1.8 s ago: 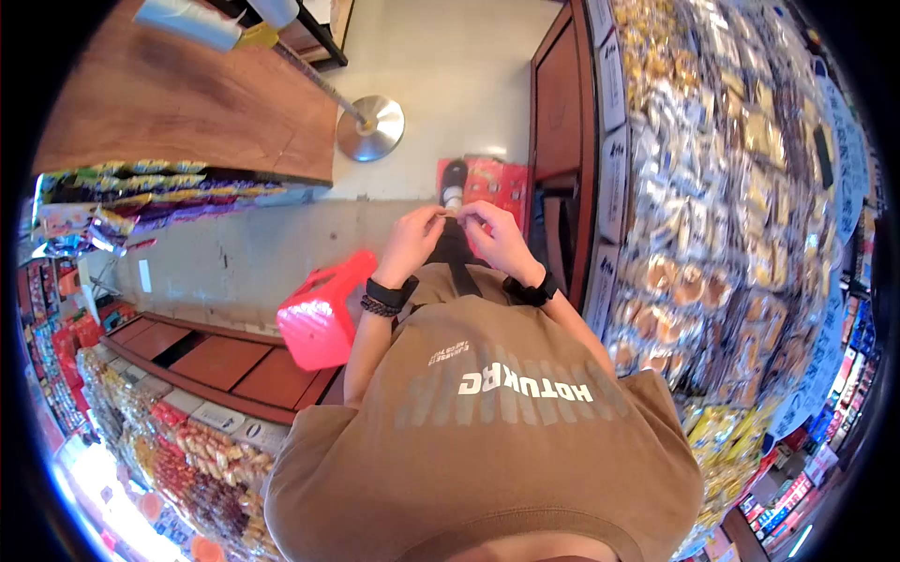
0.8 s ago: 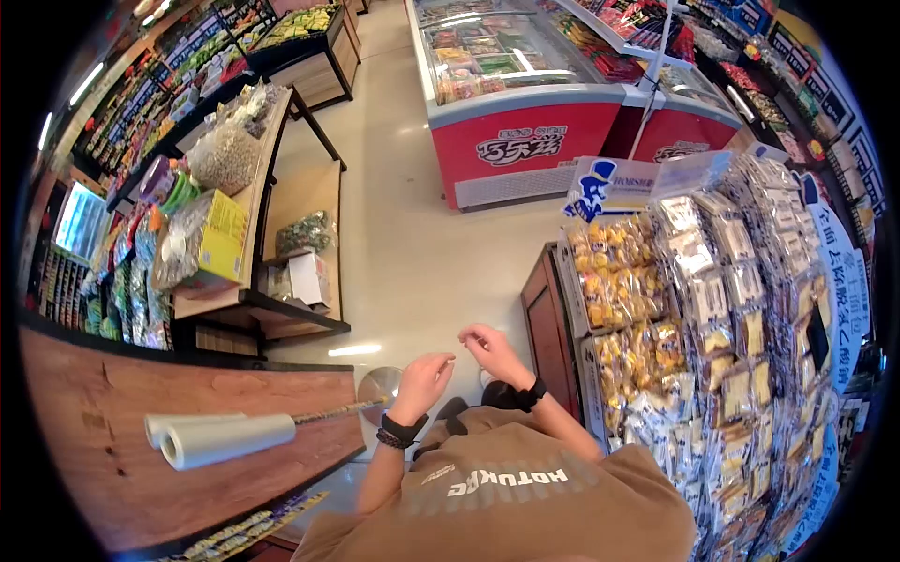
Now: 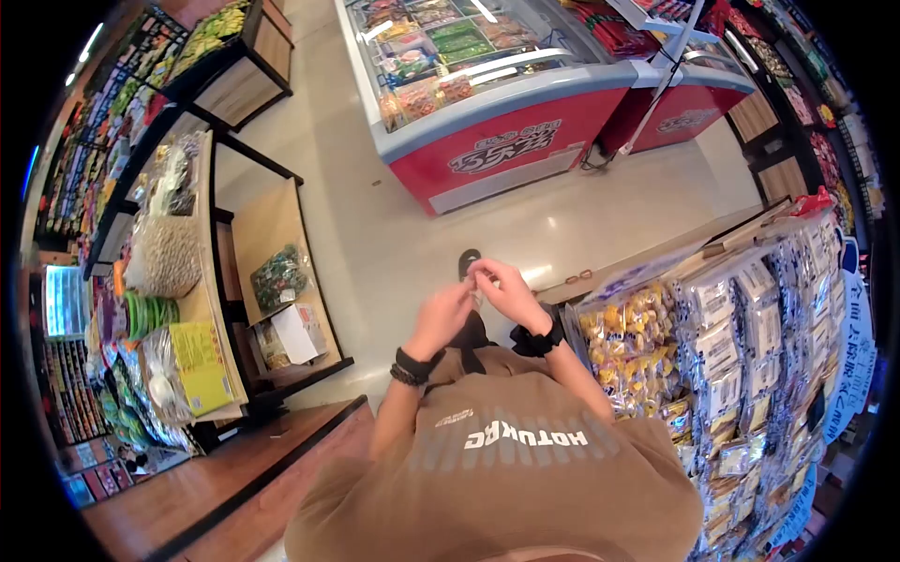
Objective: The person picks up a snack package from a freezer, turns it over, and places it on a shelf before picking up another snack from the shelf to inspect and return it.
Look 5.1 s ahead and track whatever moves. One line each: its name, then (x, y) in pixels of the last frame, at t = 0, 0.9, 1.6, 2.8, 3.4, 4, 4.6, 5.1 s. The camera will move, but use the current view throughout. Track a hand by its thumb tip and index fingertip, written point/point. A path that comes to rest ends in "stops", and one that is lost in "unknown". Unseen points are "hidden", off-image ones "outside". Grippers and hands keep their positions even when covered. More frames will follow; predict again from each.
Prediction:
clear-wrapped brown pastry packet: (451, 89) (451, 89) (463, 88) (515, 225) (492, 426) (510, 523) outside outside
left hand: (470, 295)/(472, 284) (438, 96)/(437, 85) (453, 77)/(457, 72) (525, 187)/(532, 186) (514, 422)/(519, 424) (534, 536)/(534, 538) outside outside
right hand: (476, 271)/(470, 267) (472, 88)/(470, 86) (478, 79)/(476, 79) (533, 251)/(543, 248) (486, 455)/(494, 451) (498, 540)/(497, 535) outside outside

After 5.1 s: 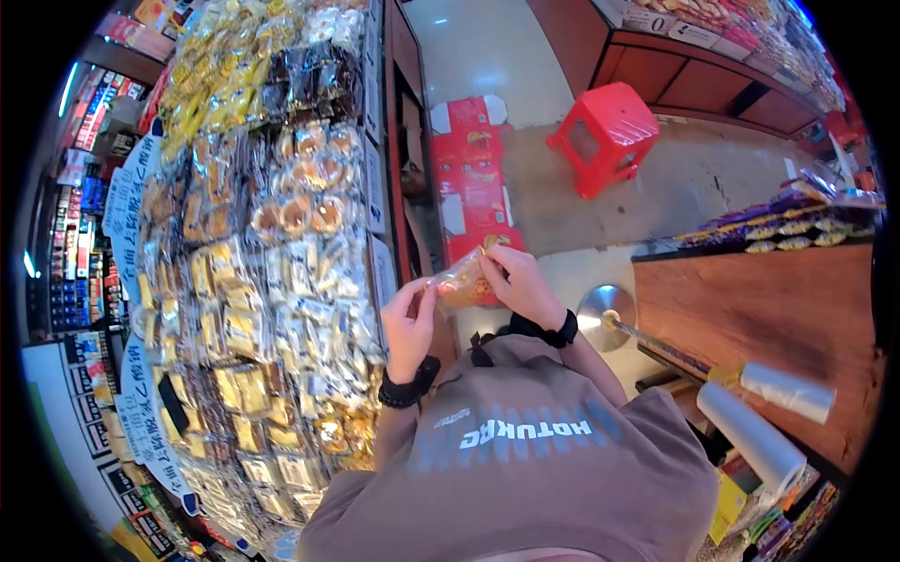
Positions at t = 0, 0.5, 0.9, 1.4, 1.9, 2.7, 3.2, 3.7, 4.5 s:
clear-wrapped brown pastry packet: (463, 277) (465, 175) (448, 99) (422, 44) (416, 7) outside outside outside outside
left hand: (432, 285)/(430, 277) (441, 173)/(440, 170) (425, 96)/(425, 95) (401, 42)/(401, 43) (399, 7)/(399, 7) outside outside outside outside
right hand: (483, 256)/(490, 258) (485, 155)/(487, 158) (467, 87)/(472, 90) (438, 32)/(443, 36) outside/(432, 2) outside outside outside outside

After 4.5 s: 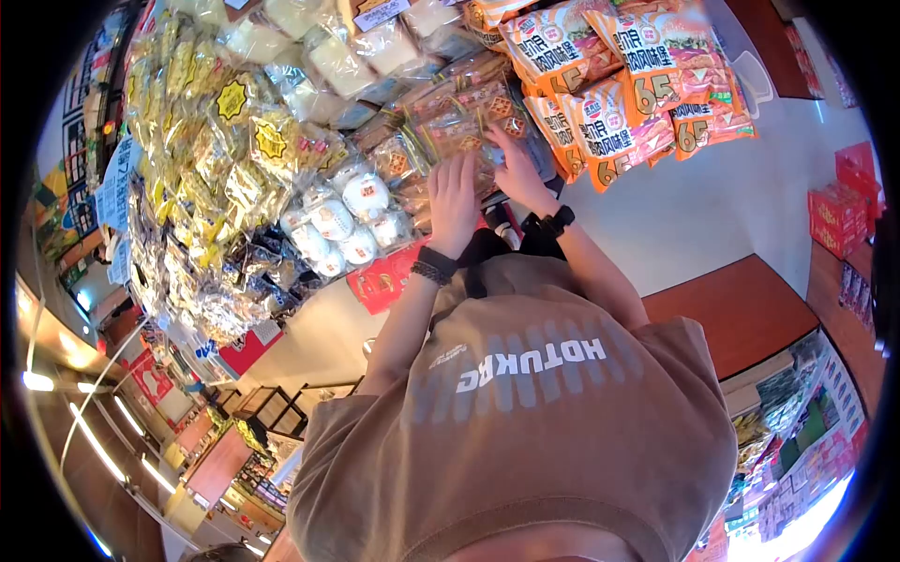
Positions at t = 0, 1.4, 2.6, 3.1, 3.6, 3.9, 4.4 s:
left hand: (474, 190)/(470, 149) (417, 351)/(408, 341) (348, 394)/(346, 392) (313, 400)/(313, 398) (286, 397)/(284, 394) (266, 396)/(265, 394) (244, 388)/(243, 387)
right hand: (499, 162)/(489, 124) (398, 354)/(395, 350) (322, 386)/(323, 385) (304, 395)/(306, 393) (282, 399)/(284, 398) (262, 397)/(266, 396) (244, 385)/(247, 385)

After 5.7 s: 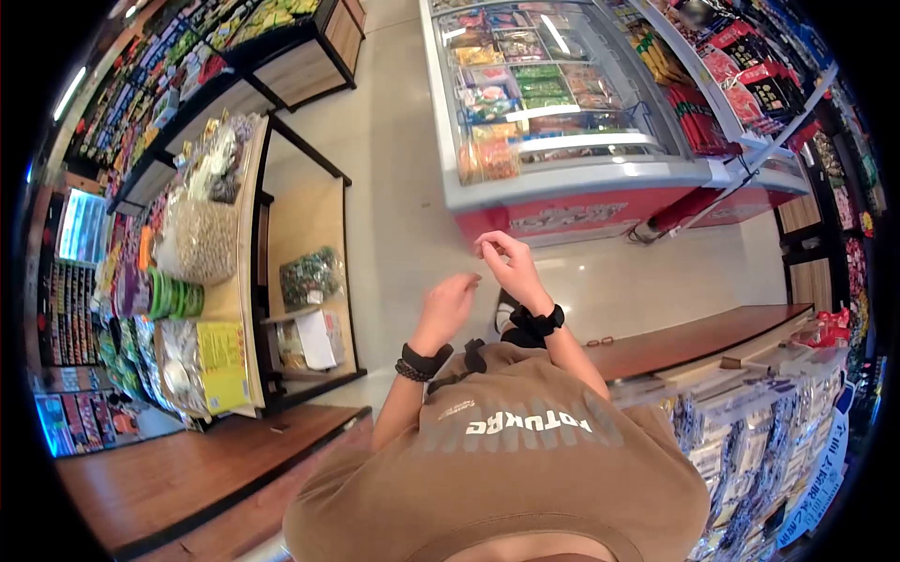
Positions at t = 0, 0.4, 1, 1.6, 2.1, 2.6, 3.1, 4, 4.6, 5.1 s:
clear-wrapped brown pastry packet: (491, 159) (491, 159) (500, 161) (547, 200) (516, 407) (475, 490) (483, 547) outside outside outside
left hand: (469, 282)/(474, 271) (475, 174)/(474, 161) (482, 158)/(490, 152) (544, 171)/(553, 170) (538, 389)/(539, 391) (494, 500)/(496, 500) (506, 561)/(507, 559) outside outside outside
right hand: (483, 241)/(479, 237) (510, 175)/(508, 171) (519, 164)/(523, 159) (568, 231)/(570, 227) (511, 436)/(515, 436) (460, 507)/(465, 504) outside/(472, 558) outside outside outside

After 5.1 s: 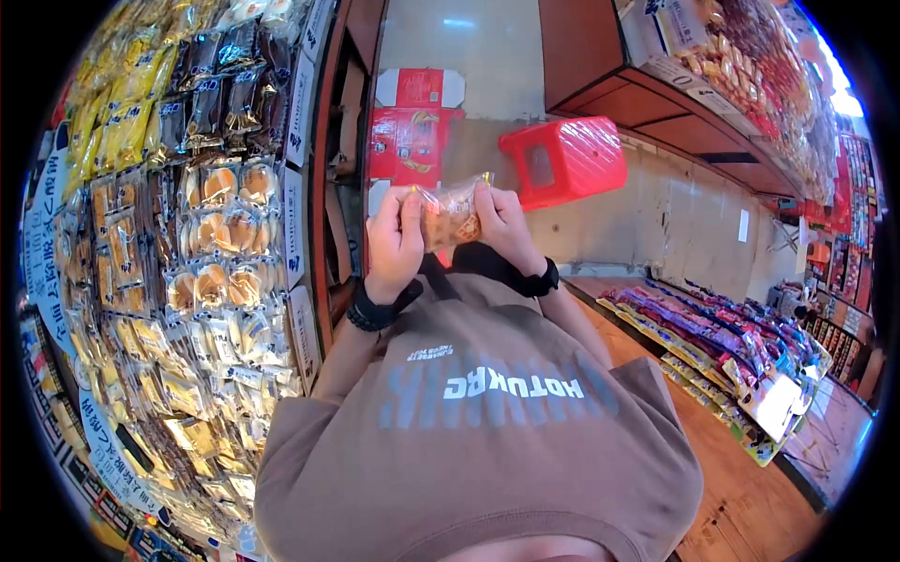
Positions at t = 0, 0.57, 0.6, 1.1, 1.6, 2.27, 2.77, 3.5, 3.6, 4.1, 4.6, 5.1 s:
clear-wrapped brown pastry packet: (450, 215) (418, 76) (417, 64) outside outside outside outside outside stops
left hand: (413, 191)/(420, 200) (391, 43)/(395, 55) (391, 33)/(395, 44) outside outside outside outside outside outside outside outside outside
right hand: (476, 184)/(471, 208) (441, 59)/(437, 81) (440, 48)/(436, 70) outside outside outside outside outside outside outside outside outside

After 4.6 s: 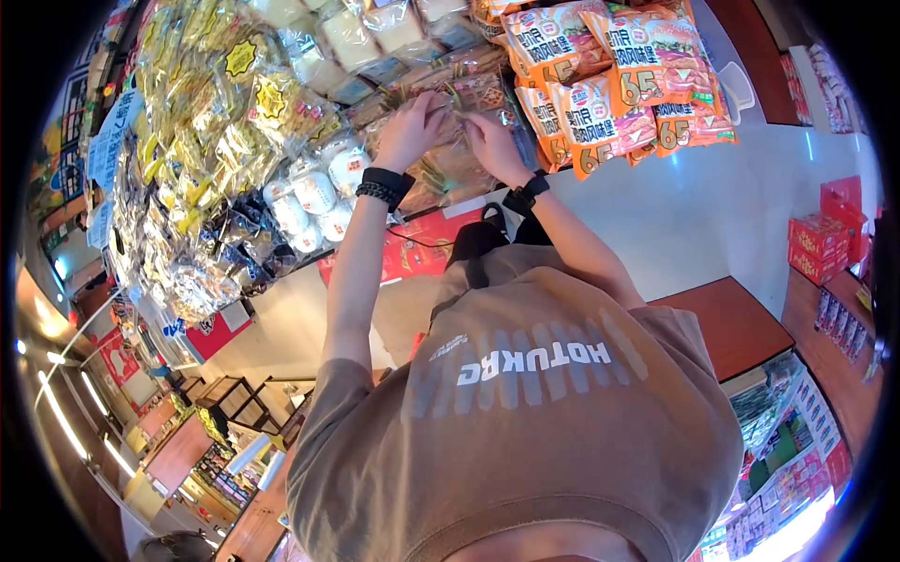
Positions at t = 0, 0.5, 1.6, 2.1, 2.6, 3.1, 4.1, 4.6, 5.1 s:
left hand: (444, 108)/(431, 90) (437, 122)/(424, 93) (351, 337)/(346, 332) (320, 396)/(317, 393) (260, 393)/(258, 392) (254, 390)/(253, 389) (225, 395)/(225, 393) (205, 388)/(204, 386) (190, 370)/(190, 369)
right hand: (466, 122)/(463, 113) (462, 125)/(470, 117) (354, 300)/(361, 297) (312, 384)/(314, 380) (261, 384)/(264, 381) (255, 382)/(258, 380) (228, 388)/(231, 387) (205, 384)/(207, 383) (186, 365)/(189, 363)

